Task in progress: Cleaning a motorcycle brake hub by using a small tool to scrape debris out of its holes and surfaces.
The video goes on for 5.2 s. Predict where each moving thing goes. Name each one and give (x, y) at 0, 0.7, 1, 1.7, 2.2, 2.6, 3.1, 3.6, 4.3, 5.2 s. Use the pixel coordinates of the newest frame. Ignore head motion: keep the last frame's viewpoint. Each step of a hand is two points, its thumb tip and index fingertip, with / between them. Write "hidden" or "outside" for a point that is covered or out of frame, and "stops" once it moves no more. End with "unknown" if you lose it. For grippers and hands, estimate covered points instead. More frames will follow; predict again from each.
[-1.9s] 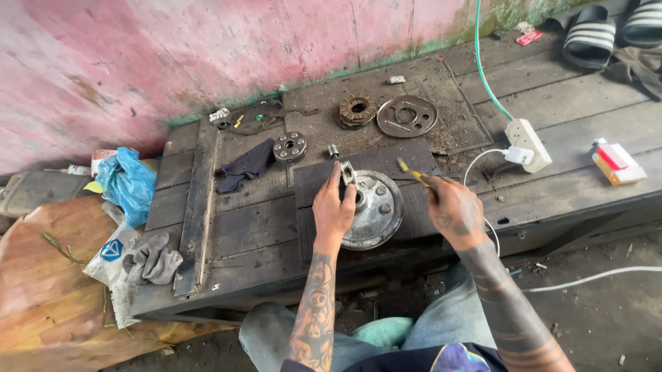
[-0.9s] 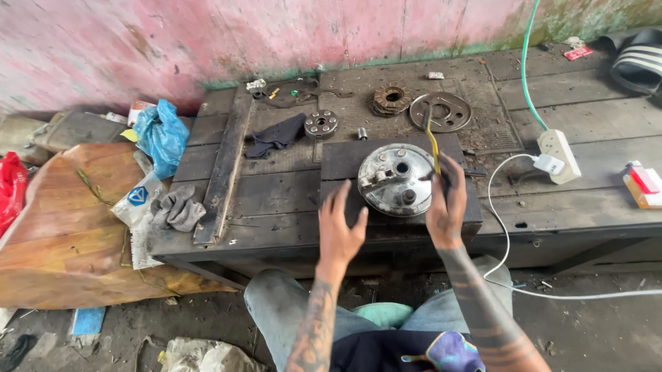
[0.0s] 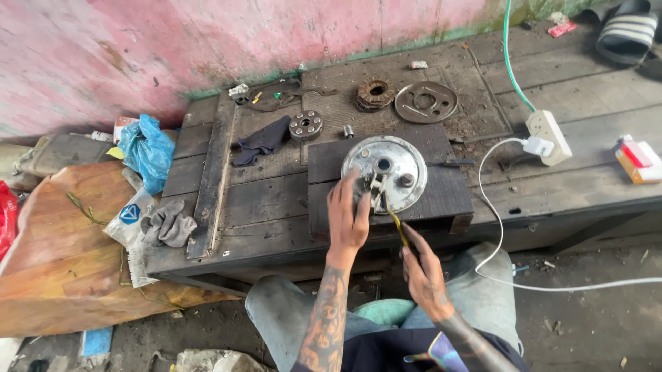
round silver brake hub plate: (385, 175) (385, 161) (383, 161) (381, 158) stops
small yellow-handled wire brush: (399, 229) (399, 211) (397, 216) (391, 212) (398, 206) (393, 179) (453, 144) (425, 155) (402, 138) (403, 110)
left hand: (369, 197)/(359, 172) (379, 185)/(374, 161) (378, 184)/(372, 160) (379, 183)/(371, 158) (377, 187)/(370, 163) (378, 185)/(370, 162) (381, 184)/(373, 161) (381, 183)/(374, 160) stops
right hand: (404, 253)/(403, 227) (400, 236)/(404, 208) (396, 242)/(396, 215) (387, 242)/(389, 211) (398, 227)/(401, 198) (398, 202)/(394, 177) (458, 149)/(457, 151) (420, 156)/(425, 143) (406, 141)/(407, 137) (402, 109)/(406, 106)

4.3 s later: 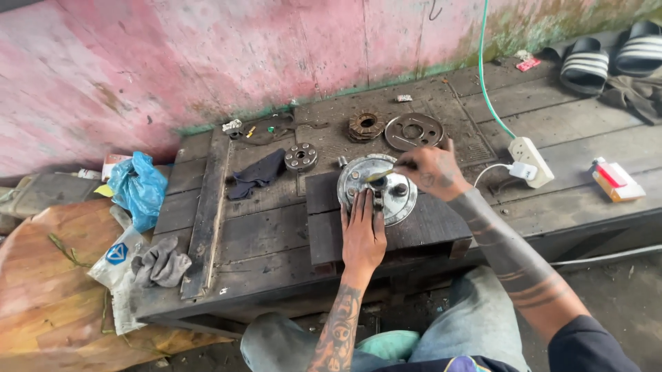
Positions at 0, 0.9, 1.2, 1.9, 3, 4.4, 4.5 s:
small yellow-handled wire brush: (396, 169) (395, 143) (391, 147) (388, 150) (392, 149) (386, 152) (392, 150)
right hand: (401, 172)/(401, 168) (395, 142)/(398, 138) (391, 146)/(393, 144) (388, 147)/(391, 148) (391, 147)/(395, 145) (388, 152)/(389, 151) (394, 149)/(396, 149)

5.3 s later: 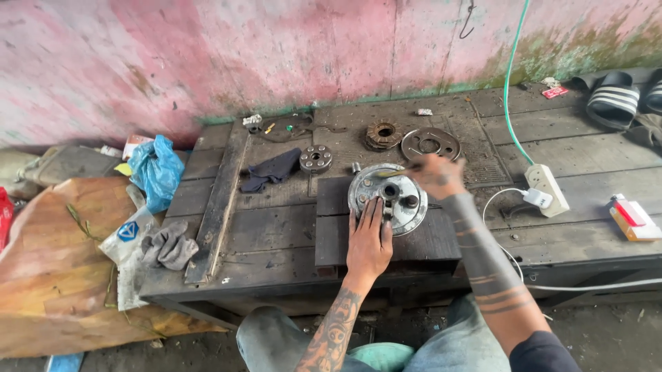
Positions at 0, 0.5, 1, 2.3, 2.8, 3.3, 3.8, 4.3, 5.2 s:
small yellow-handled wire brush: (410, 170) (441, 179) (437, 177) (439, 223) (418, 230) (478, 213) (436, 207) (434, 202) (417, 172)
thin black-handled screwdriver: hidden (440, 207) (440, 207) hidden (444, 230) (428, 240) stops
right hand: (404, 174)/(408, 173) (436, 179)/(442, 175) (438, 176)/(437, 173) (444, 229)/(445, 224) (420, 237)/(419, 230) (486, 227)/(483, 213) (436, 212)/(435, 207) (434, 207)/(429, 204) (405, 188)/(412, 181)

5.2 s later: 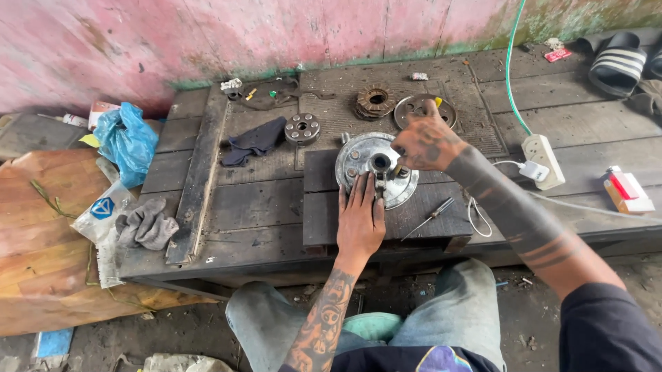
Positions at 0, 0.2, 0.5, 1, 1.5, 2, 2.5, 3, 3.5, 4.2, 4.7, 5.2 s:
small yellow-handled wire brush: (413, 144) (413, 148) (445, 150) (413, 186) (419, 153) (442, 116) (419, 150) (416, 147) (421, 138) (425, 141) (423, 137) (455, 123)
right hand: (399, 161)/(406, 153) (409, 178)/(409, 163) (435, 156)/(449, 152) (415, 203)/(418, 190) (416, 173)/(418, 172) (467, 93)/(459, 89) (407, 171)/(404, 157) (403, 167)/(403, 154) (405, 153)/(404, 140) (407, 162)/(410, 149) (405, 148)/(412, 140) (430, 135)/(438, 125)

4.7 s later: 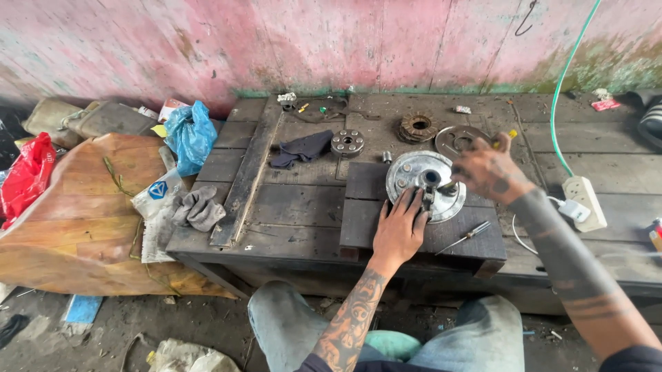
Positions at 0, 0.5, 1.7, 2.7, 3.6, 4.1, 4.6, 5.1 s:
small yellow-handled wire brush: (471, 168) (505, 159) (435, 146) (429, 151) (430, 152) (430, 149) (433, 146) (442, 147)
right hand: (452, 176)/(459, 170) (479, 167)/(487, 159) (418, 154)/(422, 148) (404, 160)/(410, 153) (407, 158)/(413, 153) (412, 157)/(416, 152) (412, 157)/(417, 150) (424, 153)/(427, 148)

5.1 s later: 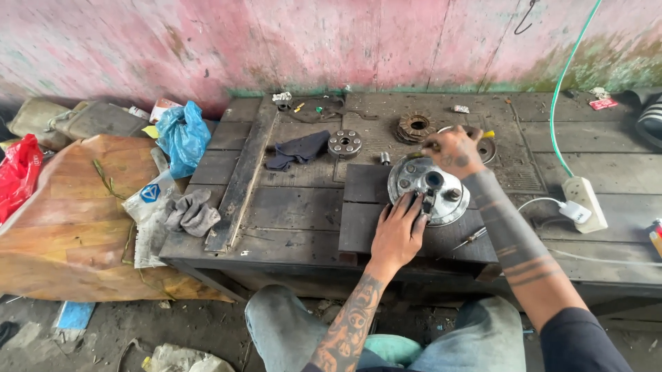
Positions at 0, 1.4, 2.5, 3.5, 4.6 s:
small yellow-handled wire brush: (442, 147) (496, 190) (479, 170) (481, 170) (466, 191)
left hand: (424, 213)/(422, 194) (428, 215)/(425, 195) (436, 225)/(422, 193) (429, 223)/(421, 192) (430, 226)/(423, 196)
right hand: (423, 154)/(427, 148) (475, 191)/(479, 182) (463, 179)/(463, 173) (462, 182)/(458, 170) (442, 205)/(448, 202)

